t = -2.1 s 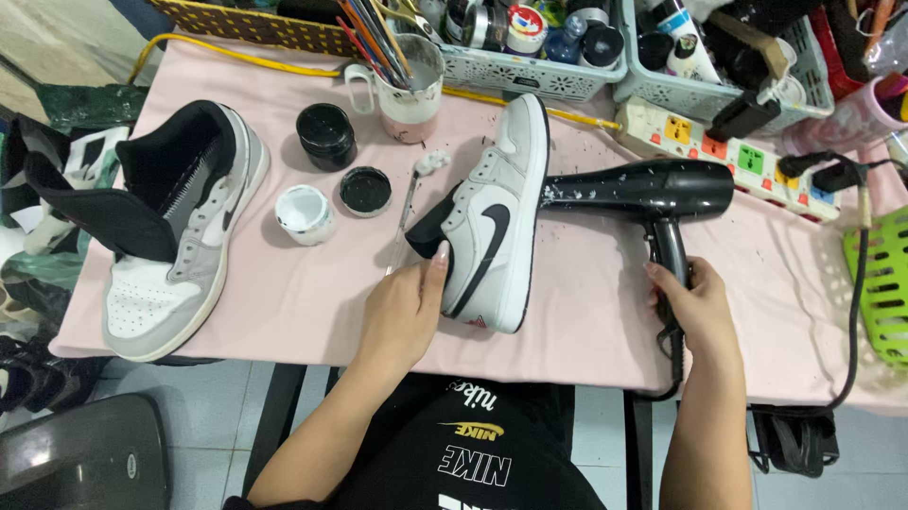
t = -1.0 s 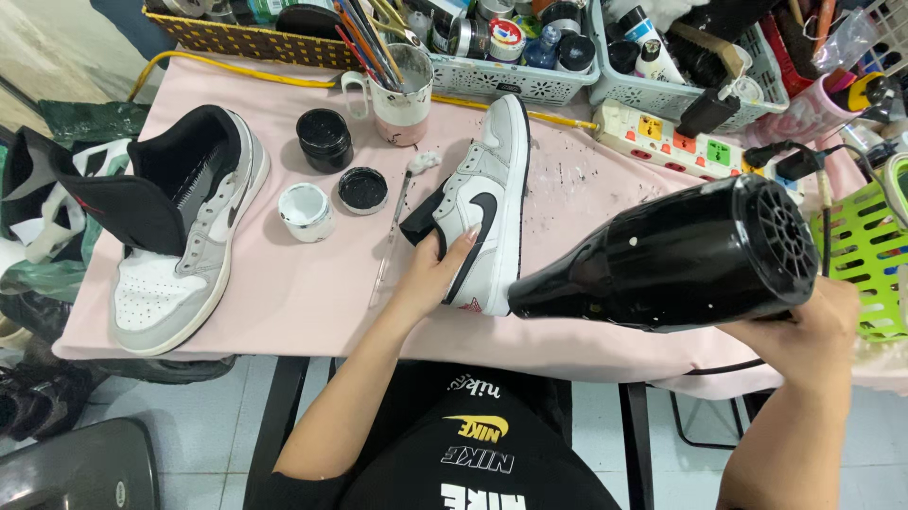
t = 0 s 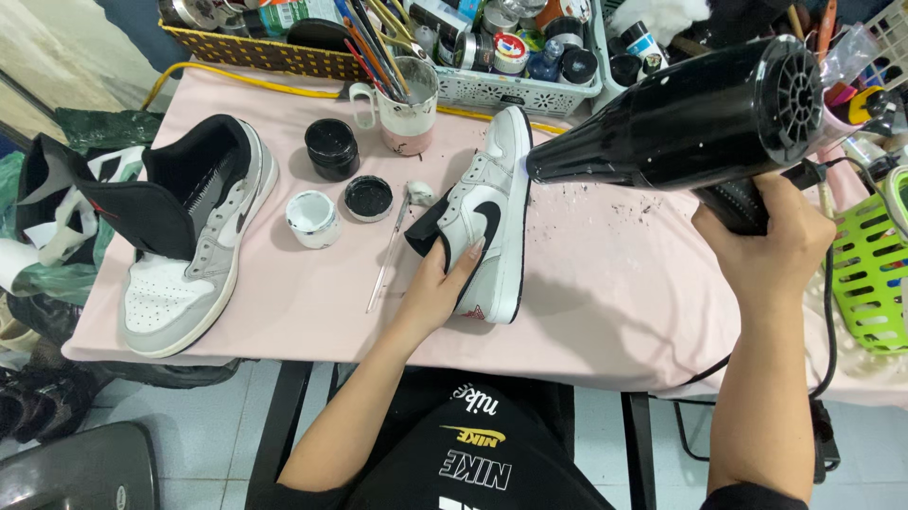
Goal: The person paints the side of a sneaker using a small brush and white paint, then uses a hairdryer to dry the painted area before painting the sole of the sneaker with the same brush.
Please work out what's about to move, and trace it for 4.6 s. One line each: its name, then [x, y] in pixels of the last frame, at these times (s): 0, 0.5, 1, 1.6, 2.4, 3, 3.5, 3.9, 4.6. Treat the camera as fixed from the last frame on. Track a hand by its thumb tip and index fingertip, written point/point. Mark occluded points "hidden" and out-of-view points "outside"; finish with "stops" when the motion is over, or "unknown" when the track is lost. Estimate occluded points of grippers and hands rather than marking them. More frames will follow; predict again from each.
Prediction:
black hair dryer: [695, 127] [687, 99] [650, 37] [655, 41] [685, 124] [691, 131] [678, 215] [697, 173] [712, 140]
right hand: [714, 206]/[743, 191] [703, 187]/[741, 164] [693, 113]/[719, 70] [706, 116]/[731, 71] [718, 202]/[752, 167] [725, 212]/[761, 177] [719, 274]/[740, 238] [718, 244]/[754, 218] [721, 221]/[763, 199]

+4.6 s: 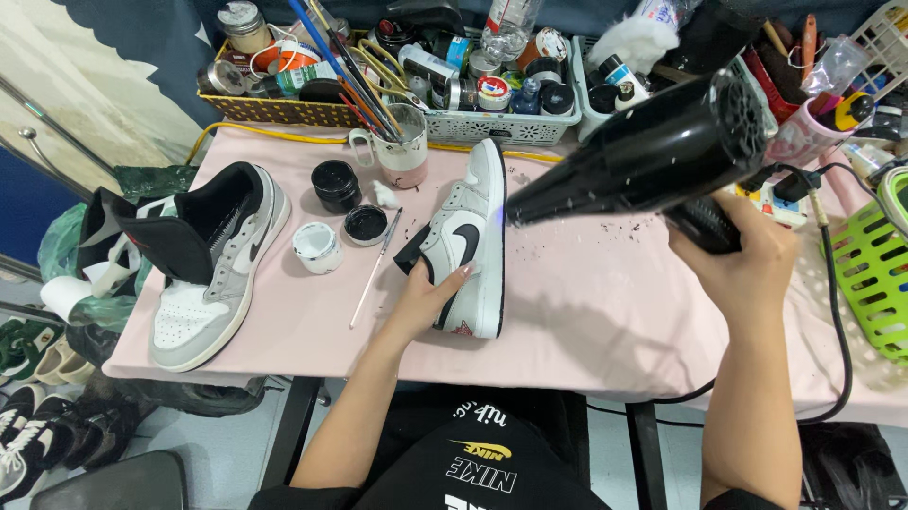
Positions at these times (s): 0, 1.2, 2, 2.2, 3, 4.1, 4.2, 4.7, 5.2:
grey and white sneaker with black swoosh: [465, 241] [464, 241] [463, 241] [462, 240] [463, 243] [459, 241] [460, 241] [462, 244] [485, 237]
black hair dryer: [655, 153] [599, 59] [620, 234] [622, 232] [618, 79] [633, 241] [627, 256] [719, 202] [692, 228]
right hand: [674, 225]/[707, 202] [637, 135]/[659, 105] [664, 290]/[683, 263] [666, 289]/[687, 259] [649, 159]/[674, 130] [668, 292]/[687, 266] [668, 302]/[684, 279] [702, 265]/[725, 267] [693, 282]/[721, 258]

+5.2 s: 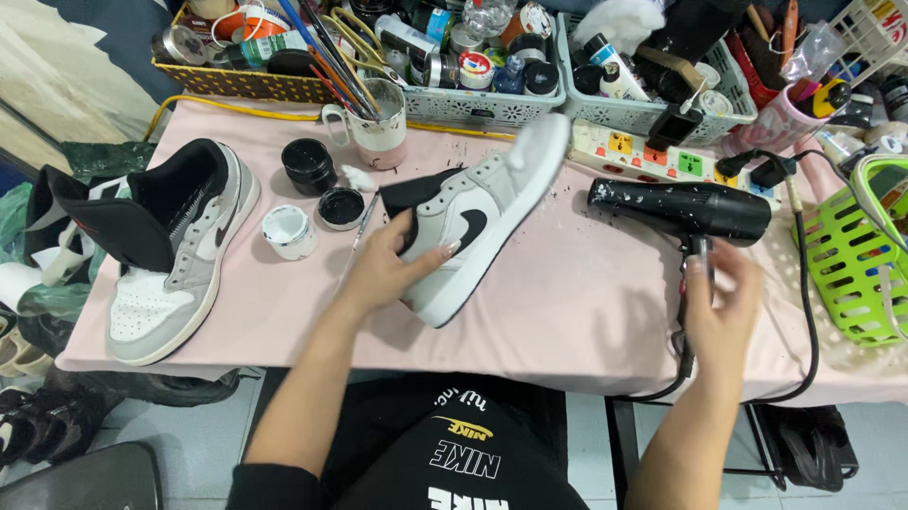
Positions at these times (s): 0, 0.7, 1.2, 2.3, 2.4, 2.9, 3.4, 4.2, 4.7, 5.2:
grey and white sneaker with black swoosh: [480, 220] [510, 249] [510, 249] [535, 237] [537, 236] [533, 233] [526, 239] [523, 258] [550, 215] [547, 180]
left hand: [447, 253]/[442, 220] [475, 234]/[475, 237] [474, 234]/[460, 241] [473, 236]/[452, 235] [472, 237]/[444, 237] [459, 225]/[455, 228] [455, 228]/[451, 234] [451, 276]/[444, 285] [513, 302]/[511, 290] [596, 293]/[569, 252]
right hand: [688, 268]/[717, 243] [574, 267]/[562, 245] [563, 272]/[567, 243] [546, 269]/[552, 239] [545, 267]/[552, 237] [528, 279]/[552, 237] [527, 290]/[547, 248] [521, 285]/[550, 243] [542, 238]/[579, 180] [534, 198]/[557, 150]

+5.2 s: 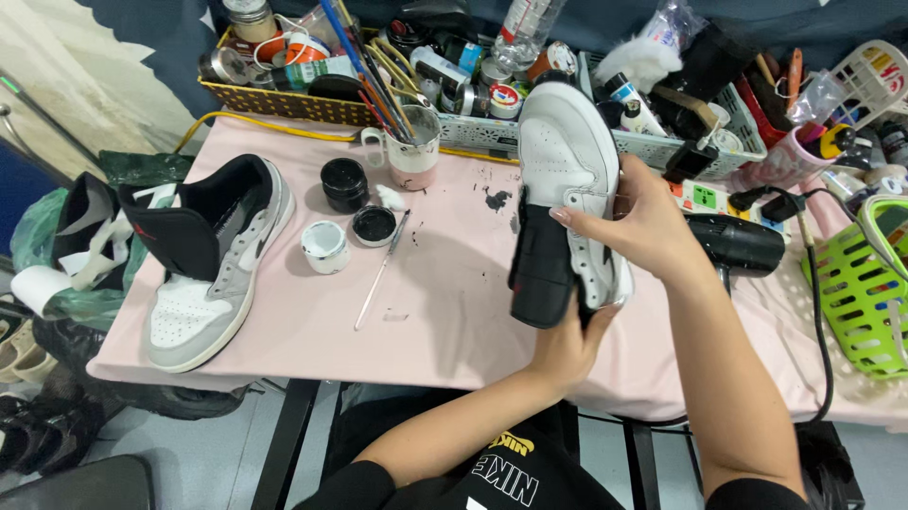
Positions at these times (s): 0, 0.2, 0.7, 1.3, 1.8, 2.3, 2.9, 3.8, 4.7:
grey and white sneaker with black swoosh: [567, 201] [565, 214] [529, 235] [496, 220] stops
wooden paintbrush with pale blue end: hidden hidden hidden [338, 16] [400, 23] [429, 22] [442, 11] [487, 96] [517, 79]
left hand: [616, 310]/[589, 270] [631, 316]/[601, 259] [432, 263]/[444, 241] [394, 104]/[333, 69] [384, 85]/[363, 85] [369, 74]/[356, 69] [378, 107]/[358, 81] [376, 103]/[351, 93] [302, 222]/[234, 185]
right hand: [563, 216]/[583, 172] [556, 214]/[569, 170] [499, 257]/[468, 209] [428, 90]/[408, 61] [403, 86]/[412, 80] [404, 62]/[419, 54] [420, 55]/[429, 44] [469, 133]/[470, 124] [478, 120]/[488, 123]

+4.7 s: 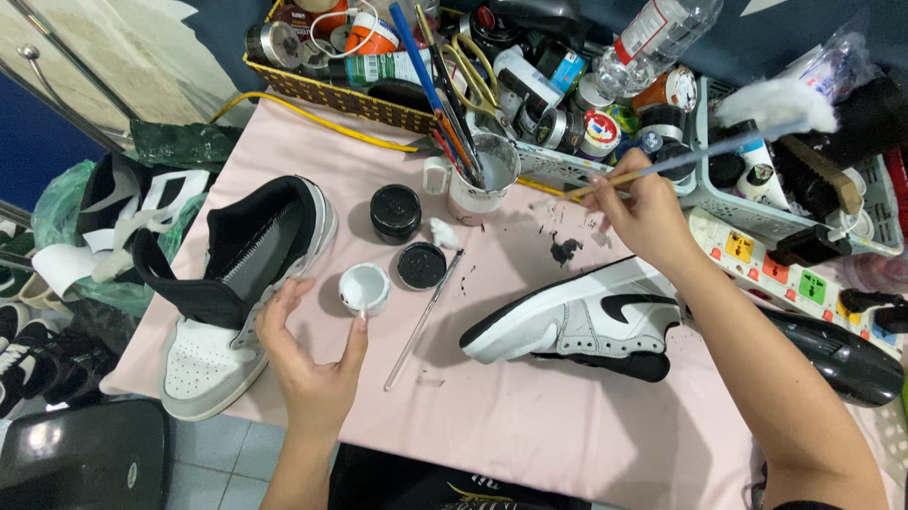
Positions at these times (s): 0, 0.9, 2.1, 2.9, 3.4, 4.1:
small jar of white paint: [365, 289] [372, 292] [511, 270] [506, 276] [510, 278] [413, 271]
wooden paintbrush with pale blue end: [667, 164] [691, 182] [637, 372] [704, 288] [647, 399] [735, 304]
left hand: [363, 317]/[289, 282] [392, 314]/[348, 273] [501, 302]/[497, 241] [494, 308]/[494, 252] [496, 311]/[500, 259] [425, 303]/[383, 250]
right hand: [592, 190]/[604, 195] [647, 183]/[646, 190] [613, 355]/[643, 350] [702, 272]/[707, 282] [594, 360]/[600, 354] [724, 286]/[711, 315]

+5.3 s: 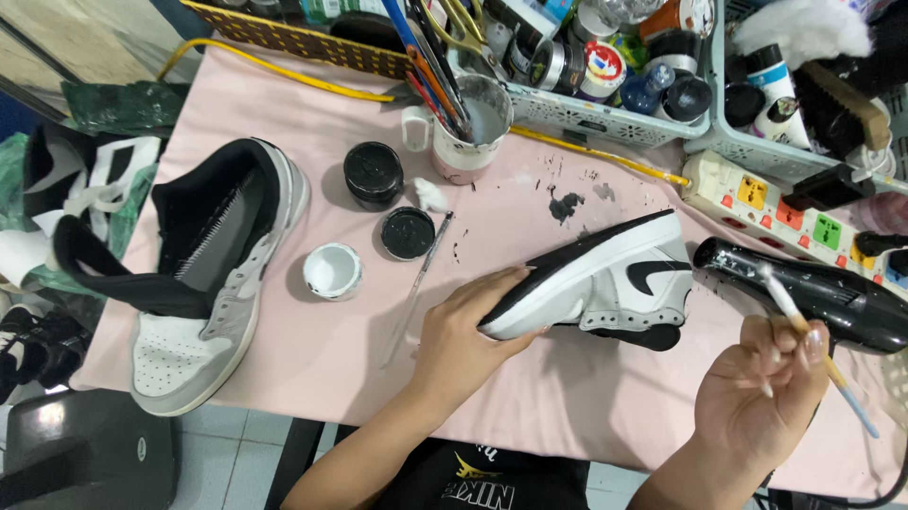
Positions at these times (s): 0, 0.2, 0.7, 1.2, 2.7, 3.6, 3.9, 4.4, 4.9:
grey and white sneaker with black swoosh: [596, 280] [601, 260] [608, 241] [597, 248] [582, 247] [590, 250] [592, 249] [596, 245] [607, 245]
wooden paintbrush with pale blue end: [819, 351] [823, 381] [742, 359] [719, 372] [709, 388] [730, 379] [725, 372] stops
left hand: [540, 330]/[520, 269] [543, 336]/[539, 275] [535, 337]/[543, 283] [533, 335]/[538, 282] [540, 333]/[540, 280] [539, 335]/[539, 283] stops
right hand: [822, 344]/[799, 349] [820, 367]/[789, 381] [765, 336]/[758, 345] [695, 349]/[711, 353] [663, 349]/[704, 356] [689, 343]/[720, 352] [679, 332]/[709, 344] [682, 340]/[711, 349] [679, 335]/[706, 344]

